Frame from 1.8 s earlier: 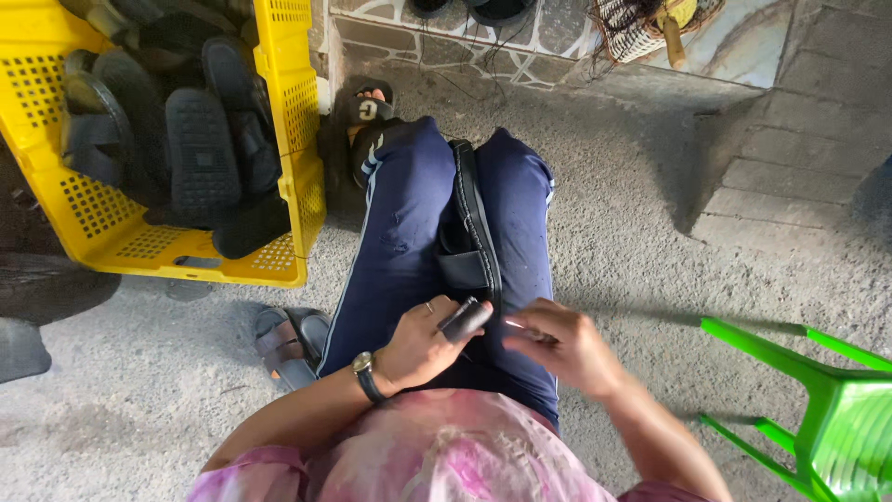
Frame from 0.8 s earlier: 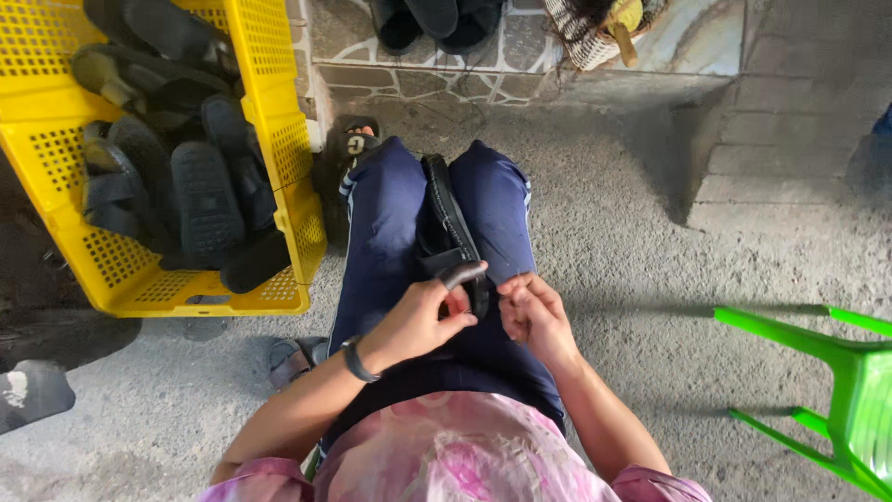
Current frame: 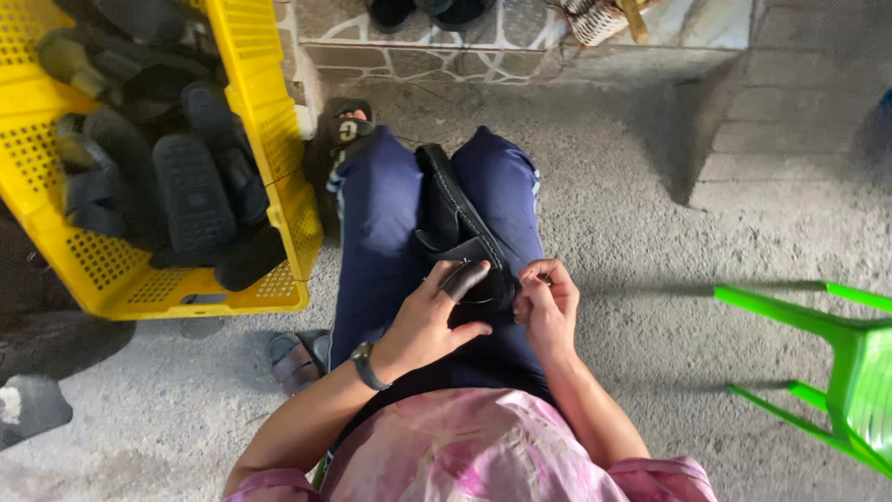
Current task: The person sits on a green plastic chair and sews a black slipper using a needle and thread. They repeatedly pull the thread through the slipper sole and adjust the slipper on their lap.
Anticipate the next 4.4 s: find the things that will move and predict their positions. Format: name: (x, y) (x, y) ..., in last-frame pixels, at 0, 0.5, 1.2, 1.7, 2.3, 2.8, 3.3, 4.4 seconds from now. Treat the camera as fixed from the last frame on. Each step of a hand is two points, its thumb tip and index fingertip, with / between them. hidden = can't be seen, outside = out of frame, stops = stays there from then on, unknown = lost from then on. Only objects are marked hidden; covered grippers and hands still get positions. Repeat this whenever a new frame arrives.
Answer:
black cross-strap slipper: (461, 230) (464, 229) (471, 234) (479, 230) (460, 230) (435, 238) (416, 231) (431, 220)
wooden-handled sewing needle: (537, 284) (540, 293) (532, 285) (548, 262) (830, 341) (498, 317) (427, 300) (452, 285)
thin dark thread: hidden (514, 289) (509, 286) (511, 271) hidden hidden hidden hidden
left hand: (494, 332)/(487, 270) (499, 321)/(497, 271) (499, 320)/(496, 269) (518, 307)/(506, 251) (467, 310)/(473, 304) (363, 315)/(324, 281) (405, 315)/(388, 262) (433, 324)/(428, 264)
right hand: (529, 282)/(525, 284) (526, 296)/(525, 292) (518, 287)/(518, 287) (540, 264)/(537, 259) (844, 330)/(814, 316) (480, 326)/(462, 288) (442, 321)/(422, 293) (458, 301)/(447, 271)

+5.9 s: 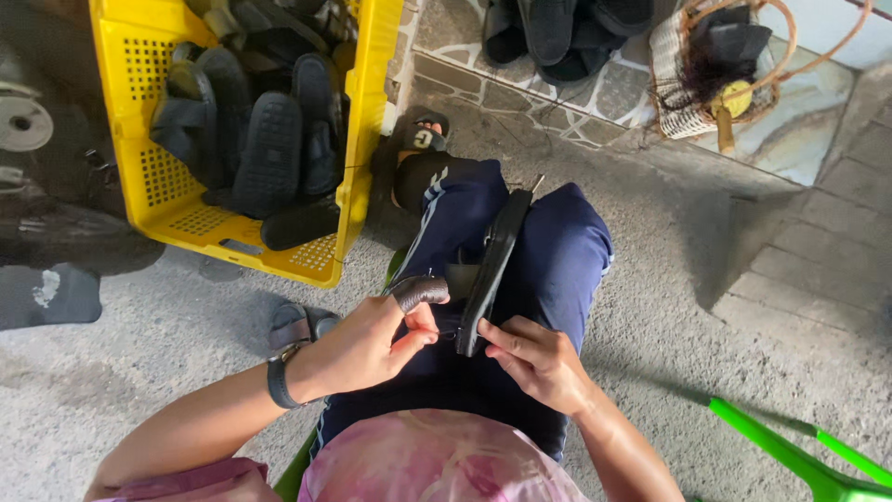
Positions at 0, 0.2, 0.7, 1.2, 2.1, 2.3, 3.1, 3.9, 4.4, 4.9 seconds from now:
wooden-handled sewing needle: (491, 342) (492, 339) (516, 349) (567, 361) (486, 345) (490, 346) (499, 343) (493, 345) (510, 344) (591, 368)
thin dark thread: (446, 333) (467, 334) (508, 337) (538, 338) (539, 331) (533, 333) (444, 329) (489, 327) (511, 326) (539, 339)
left hand: (431, 342)/(447, 301) (469, 361)/(490, 312) (480, 362)/(510, 306) (467, 358)/(498, 301) (462, 363)/(481, 304) (468, 368)/(487, 306) (422, 344)/(426, 332) (473, 371)/(481, 328) (476, 364)/(501, 318) (517, 382)/(528, 307)
right hand: (494, 359)/(483, 330) (500, 360)/(488, 332) (526, 363)/(518, 323) (590, 383)/(579, 375) (488, 359)/(485, 327) (490, 359)/(488, 325) (489, 359)/(502, 334) (504, 362)/(481, 336) (527, 370)/(523, 348) (580, 361)/(577, 348)

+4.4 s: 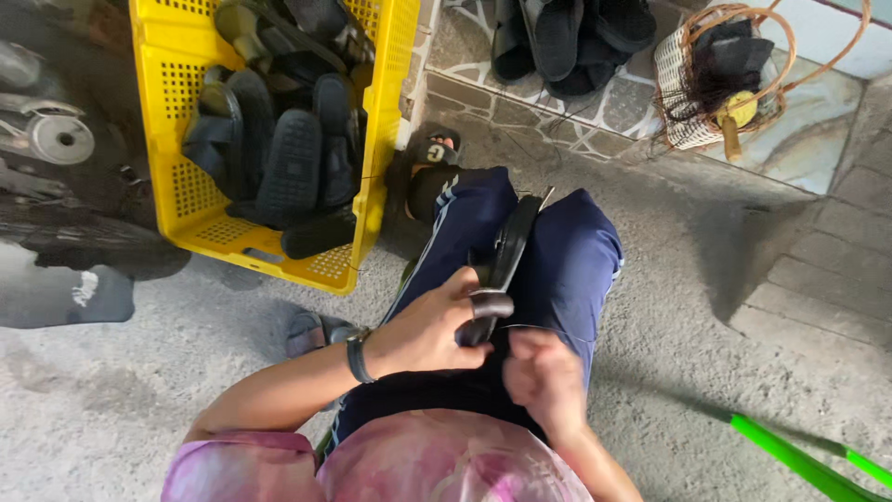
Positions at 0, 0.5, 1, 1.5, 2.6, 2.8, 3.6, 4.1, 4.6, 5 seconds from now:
black cross-strap slipper: (502, 268) (516, 274) (526, 271) (530, 269) (524, 265) stops
wooden-handled sewing needle: (521, 342) (602, 364) (573, 366) (590, 360) (546, 336) (546, 345) (636, 381) (570, 394) (595, 368) (677, 378)
thin dark thread: (523, 326) (552, 338) (569, 323) (573, 321) (563, 300) (566, 305) (573, 341) (570, 344) (557, 340) (542, 339)
left hand: (488, 360)/(512, 313) (529, 377)/(538, 303) (539, 357)/(557, 306) (542, 357)/(555, 310) (538, 353)/(548, 304) (539, 353)/(549, 304) (531, 358)/(539, 308) (530, 359)/(537, 308) (526, 357)/(543, 320) (528, 354)/(545, 319)
right hand: (539, 367)/(535, 346) (591, 357)/(588, 344) (551, 352)/(547, 346) (563, 356)/(566, 346) (555, 350)/(547, 338) (559, 354)/(550, 347) (600, 375)/(606, 376) (545, 389)/(550, 388) (638, 363)/(625, 374) (652, 343)/(651, 346)

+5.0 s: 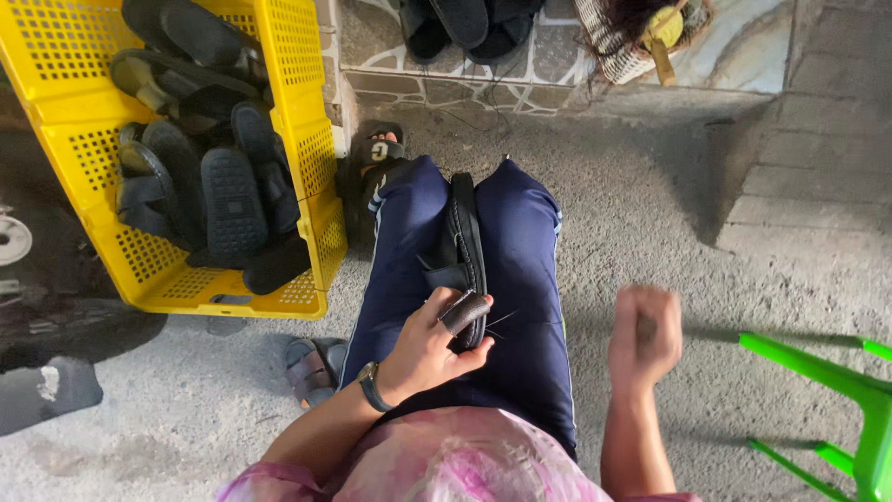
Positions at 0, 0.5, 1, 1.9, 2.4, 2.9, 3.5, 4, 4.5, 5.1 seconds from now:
black cross-strap slipper: (461, 258) (456, 257) (453, 256) (461, 274) (356, 277) (351, 293) (363, 282) (345, 265) (323, 241) (404, 228)
wooden-handled sewing needle: (644, 326) (546, 380) (555, 307) (577, 318) (492, 299) (491, 301) (494, 301) (464, 306) (438, 321) (581, 308)
thin dark thread: (505, 319) hidden hidden hidden (567, 265) (567, 265) (567, 265) (567, 265) (567, 265) (587, 287)
left hand: (489, 340)/(495, 303) (477, 345)/(478, 302) (485, 338)/(479, 307) (387, 277)/(337, 208) (231, 319)/(263, 267) (238, 343)/(255, 301) (272, 346)/(278, 285) (259, 251)/(264, 220) (260, 195)/(264, 180) (362, 146)/(395, 121)
right hand: (613, 297)/(613, 299) (531, 407)/(520, 405) (573, 296)/(561, 317) (548, 324)/(543, 318) (480, 279)/(468, 263) (478, 282)/(467, 275) (501, 261)/(480, 281) (449, 297)/(443, 284) (415, 312)/(395, 288) (554, 306)/(553, 278)

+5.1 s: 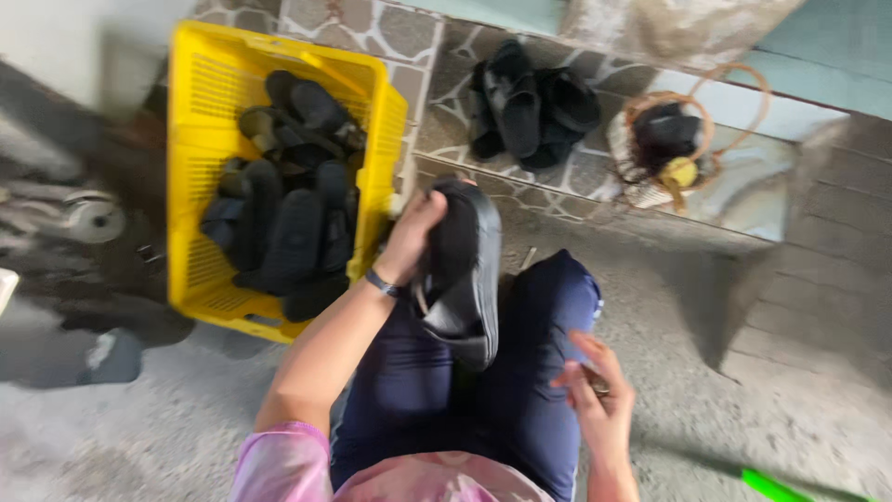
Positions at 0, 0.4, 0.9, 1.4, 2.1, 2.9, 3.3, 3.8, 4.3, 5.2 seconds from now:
black cross-strap slipper: (459, 272) (523, 313) (522, 314) (512, 318) (520, 293) (517, 290) (509, 296) (509, 284) stops
wooden-handled sewing needle: (591, 378) (569, 373) (716, 442) (577, 331) (562, 323) (536, 310) (539, 314) (534, 312) stops
thin dark thread: (603, 338) (614, 352) (629, 370) hidden hidden hidden (475, 314) (483, 301) (493, 284) hidden
left hand: (440, 205)/(466, 194) (557, 314)/(576, 302) (568, 388)/(579, 354) (303, 242)/(264, 216) (524, 343)/(535, 267) (520, 338)/(533, 268) (368, 287)/(367, 283) (510, 316)/(491, 317) (455, 300)/(469, 296) (510, 329)/(525, 312)
right hand: (567, 371)/(568, 347) (537, 380)/(549, 339) (700, 472)/(673, 410) (555, 328)/(563, 309) (559, 340)/(540, 318) (542, 328)/(526, 300) (535, 329)/(543, 319) (532, 326)/(534, 311) stops

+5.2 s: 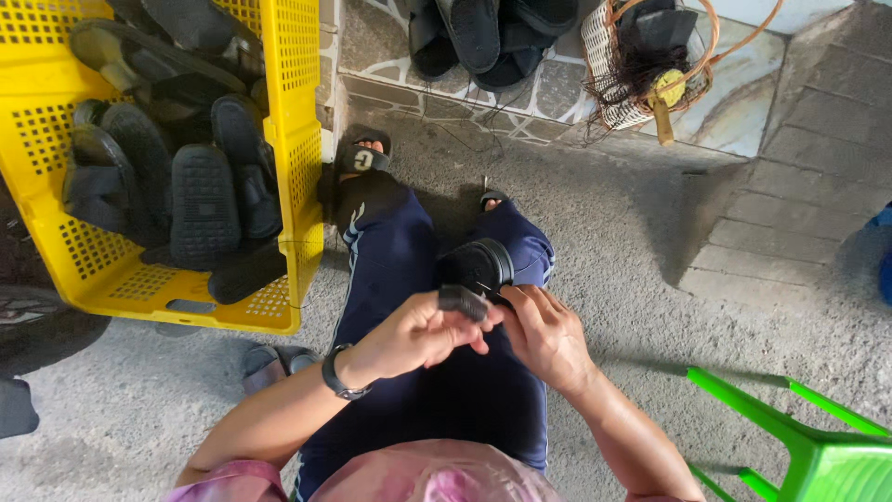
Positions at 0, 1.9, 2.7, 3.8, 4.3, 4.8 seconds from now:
wooden-handled sewing needle: (500, 298) (543, 320) (542, 328) (501, 286) (503, 292) (551, 307)
left hand: (479, 333)/(496, 310) (454, 311)/(437, 293) (460, 288)/(434, 291) (488, 313)/(486, 246) (476, 323)/(485, 312) (478, 300)/(472, 272)
right hand: (502, 313)/(501, 298) (525, 323)/(531, 272) (501, 338)/(512, 292) (507, 300)/(501, 286) (504, 309)/(504, 292) (543, 321)/(518, 300)

